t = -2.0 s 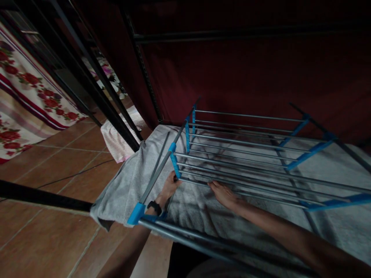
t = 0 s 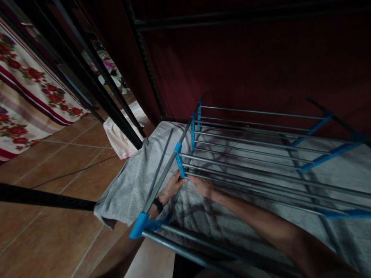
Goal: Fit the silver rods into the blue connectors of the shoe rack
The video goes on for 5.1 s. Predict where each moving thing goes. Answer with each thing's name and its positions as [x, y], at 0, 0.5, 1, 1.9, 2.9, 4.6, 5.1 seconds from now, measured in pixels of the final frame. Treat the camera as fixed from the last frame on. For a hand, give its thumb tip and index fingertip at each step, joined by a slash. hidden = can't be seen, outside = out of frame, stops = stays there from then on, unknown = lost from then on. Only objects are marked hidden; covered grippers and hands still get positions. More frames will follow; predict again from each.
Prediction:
left hand: [187, 179]/[187, 178] [188, 180]/[187, 177] [189, 178]/[187, 173] [187, 172]/[187, 170] [186, 172]/[187, 168] unknown
right hand: [192, 181]/[185, 176] [192, 184]/[184, 177] [201, 182]/[193, 175] [199, 178]/[194, 175] [199, 177]/[195, 177] unknown

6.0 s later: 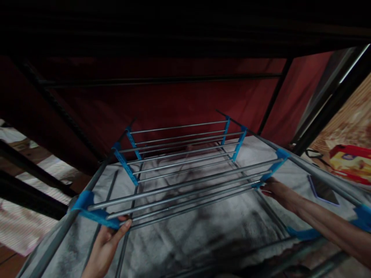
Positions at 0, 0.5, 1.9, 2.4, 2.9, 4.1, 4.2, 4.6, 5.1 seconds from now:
shoe rack with silver rods and blue connectors: [190, 179] [190, 175] [194, 175] [191, 177] [191, 177] [197, 182] [197, 182] [195, 183] [201, 179]
silver rod: hidden hidden hidden hidden hidden [225, 241] [225, 241] [221, 248] [216, 243]
left hand: [130, 222]/[124, 220] [141, 205]/[134, 206] [148, 207]/[143, 205] unknown
right hand: [262, 188]/[261, 181] [247, 179]/[247, 175] [241, 175]/[245, 172] [272, 249]/[264, 258] [254, 251]/[245, 237] [249, 276]/[237, 272] outside/[234, 277] outside/[203, 274] [259, 242]/[256, 235]

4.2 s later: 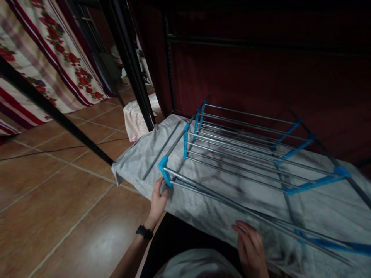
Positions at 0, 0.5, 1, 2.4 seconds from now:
shoe rack with silver rods and blue connectors: [238, 158] [238, 156] [248, 154] [260, 160]
silver rod: [238, 208] [235, 207] [234, 200] [257, 204]
left hand: [166, 188]/[165, 178] [169, 183]/[158, 168] unknown
right hand: [241, 238]/[232, 228] [224, 219]/[216, 206] [274, 228]/[273, 223] outside

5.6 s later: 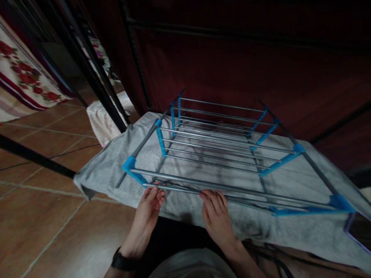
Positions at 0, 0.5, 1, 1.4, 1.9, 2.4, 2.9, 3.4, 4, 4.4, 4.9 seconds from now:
silver rod: [212, 195] [213, 192] [213, 193] [214, 195] [214, 194] [214, 193] [212, 194] [211, 194] [207, 194] [203, 194] [203, 194]
left hand: [162, 187]/[158, 186] [161, 183]/[156, 181] [161, 180]/[156, 181] [160, 181]/[157, 180] [158, 180]/[156, 179] [158, 178]/[156, 178] [158, 179]/[156, 175] [158, 178]/[156, 181] [146, 180]/[144, 175] [145, 178]/[146, 177] [145, 179]/[148, 176]
right hand: [209, 206]/[200, 196] [200, 196]/[192, 188] [195, 192]/[189, 185] [194, 193]/[189, 187] [195, 192]/[189, 187] [196, 191]/[189, 186] [194, 191]/[188, 186] [196, 190]/[189, 185] [176, 187]/[168, 179] stops

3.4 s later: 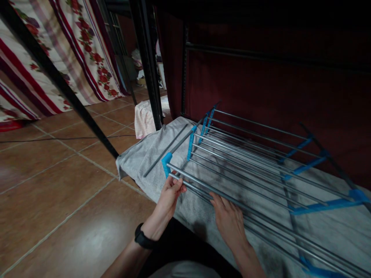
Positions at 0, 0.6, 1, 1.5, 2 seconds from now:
silver rod: [233, 212] [227, 210] [223, 208] stops
left hand: [185, 179]/[181, 181] [172, 177]/[171, 172] stops
right hand: [216, 202]/[209, 194] [197, 192]/[190, 182] stops

